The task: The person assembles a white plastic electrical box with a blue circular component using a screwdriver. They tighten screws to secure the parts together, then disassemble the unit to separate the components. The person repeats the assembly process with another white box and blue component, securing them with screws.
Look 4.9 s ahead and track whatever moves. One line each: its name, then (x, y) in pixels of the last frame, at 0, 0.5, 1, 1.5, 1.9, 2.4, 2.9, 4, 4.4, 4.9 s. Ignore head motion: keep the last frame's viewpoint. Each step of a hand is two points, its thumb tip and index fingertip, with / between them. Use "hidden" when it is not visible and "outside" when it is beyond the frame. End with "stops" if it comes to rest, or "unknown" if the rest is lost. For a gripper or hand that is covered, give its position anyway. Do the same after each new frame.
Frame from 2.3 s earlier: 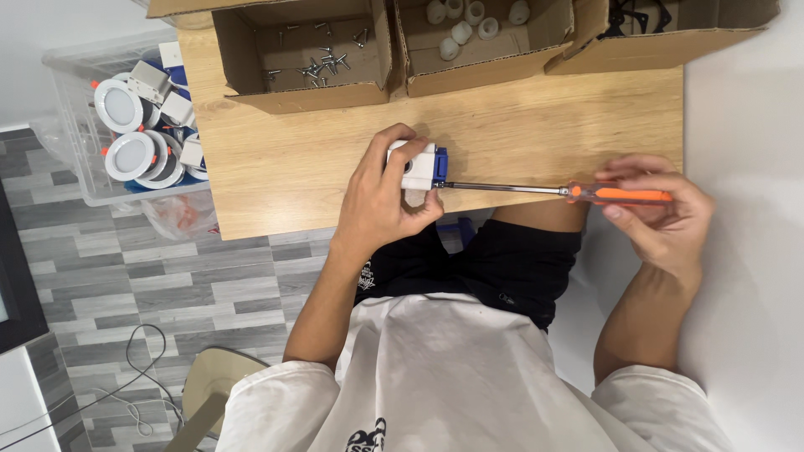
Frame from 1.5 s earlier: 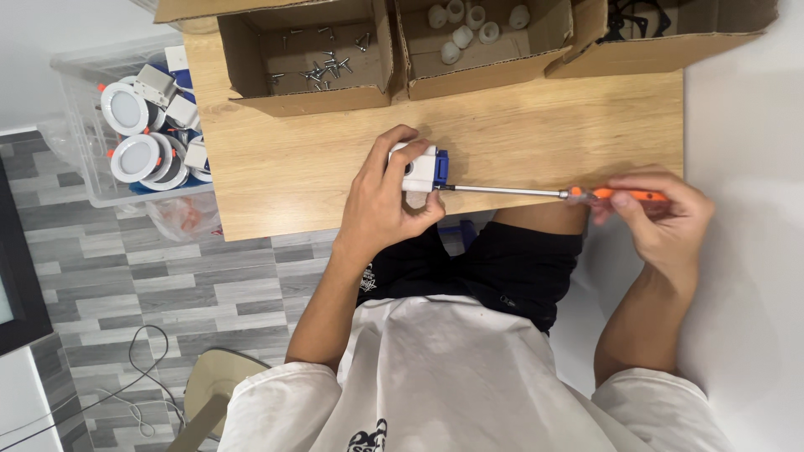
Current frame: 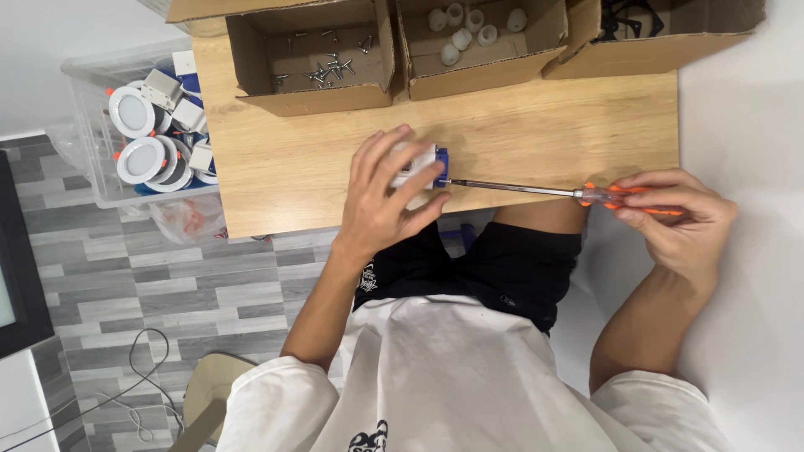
orange-handled screwdriver: (583, 193) (593, 195) (602, 186) (598, 182) (578, 190) (569, 192) stops
white electrical box with blue cap: (421, 167) (417, 169) (417, 169) (422, 173) (418, 174) (418, 176) (423, 182) (432, 186) stops
left hand: (451, 191)/(441, 166) (389, 131)/(401, 137) (407, 140)/(392, 126) (450, 193)/(431, 148) (428, 191)/(426, 177) (441, 191)/(434, 168) (453, 198)/(441, 168) (455, 200)/(451, 172) stops
right hand: (615, 209)/(631, 199) (632, 212)/(647, 204) (632, 217)/(657, 203) (661, 194)/(661, 183) (636, 197)/(633, 184) (621, 199)/(621, 186) (617, 198)/(613, 190) (618, 198)/(612, 186) (622, 198)/(615, 186) (613, 187)/(603, 187)

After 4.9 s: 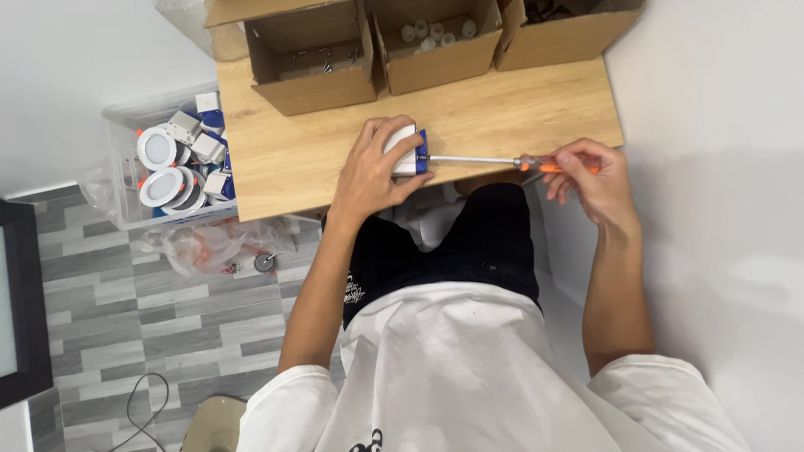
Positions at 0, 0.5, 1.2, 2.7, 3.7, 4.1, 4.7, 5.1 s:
left hand: (430, 173)/(423, 141) (427, 174)/(421, 145) (426, 167)/(414, 139) (422, 158)/(410, 137) (423, 158)/(413, 137) (423, 157)/(412, 136) (408, 151)/(408, 136) (408, 153)/(408, 137)
right hand: (561, 153)/(554, 157) (550, 182)/(556, 164) (546, 181)/(550, 171) (544, 188)/(558, 159) (554, 152)/(546, 165) (545, 186)/(555, 156) (543, 174)/(554, 152) (553, 167)/(560, 151)

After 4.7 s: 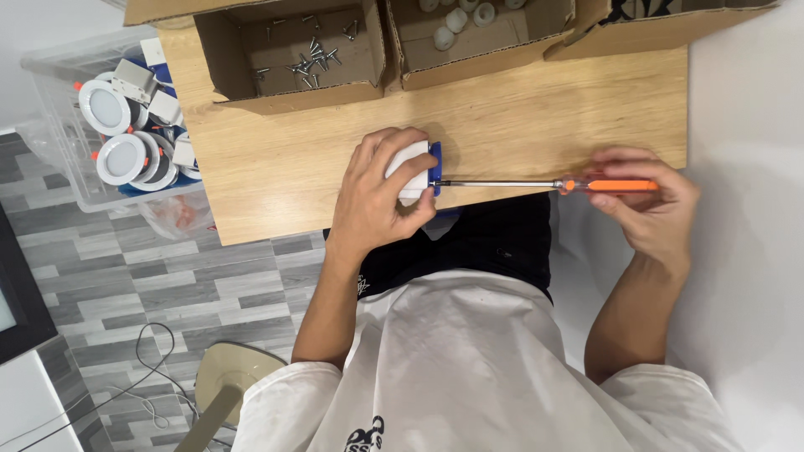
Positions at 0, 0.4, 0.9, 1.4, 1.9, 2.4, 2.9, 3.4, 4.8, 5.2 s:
orange-handled screwdriver: (562, 185) (564, 183) (564, 188) (566, 185) (575, 183) (580, 174) (588, 156) (580, 174) (559, 197) (558, 194)
left hand: (431, 181)/(432, 162) (430, 182)/(431, 164) (429, 184)/(431, 164) (433, 182)/(430, 168) (443, 185)/(435, 185) (319, 76)/(300, 83) (448, 213)/(414, 140) (435, 185)/(413, 170) (438, 196)/(437, 177) (436, 195)/(435, 177)
right hand: (591, 198)/(609, 172) (604, 191)/(616, 169) (606, 190)/(604, 177) (612, 172)/(604, 170) (629, 183)/(630, 176) (634, 181)/(633, 171) (628, 180)/(641, 166) (647, 182)/(644, 171) (616, 193)/(597, 191) (590, 211)/(602, 185)

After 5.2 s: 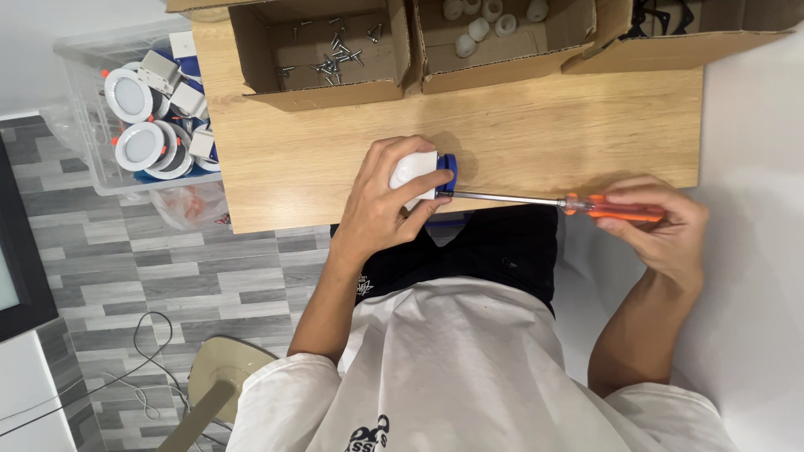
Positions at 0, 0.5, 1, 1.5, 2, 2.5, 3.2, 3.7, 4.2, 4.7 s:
right hand: (598, 222)/(612, 197) (600, 214)/(596, 199) (617, 189)/(596, 193) (610, 218)/(607, 177) (599, 212)/(611, 188) (602, 211)/(622, 199) (598, 218)/(620, 191) (599, 219)/(626, 200) (606, 212)/(622, 197) (609, 205)/(614, 193)

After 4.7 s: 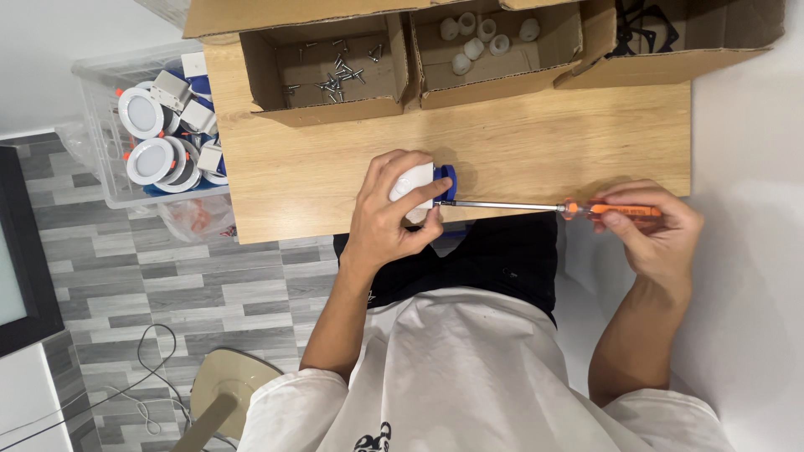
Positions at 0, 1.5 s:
orange-handled screwdriver: (568, 208) (585, 183)
small metal screw: (441, 203) (374, 123)
left hand: (434, 199)/(447, 183) (371, 131)/(355, 130)
right hand: (604, 214)/(609, 201) (631, 198)/(640, 193)

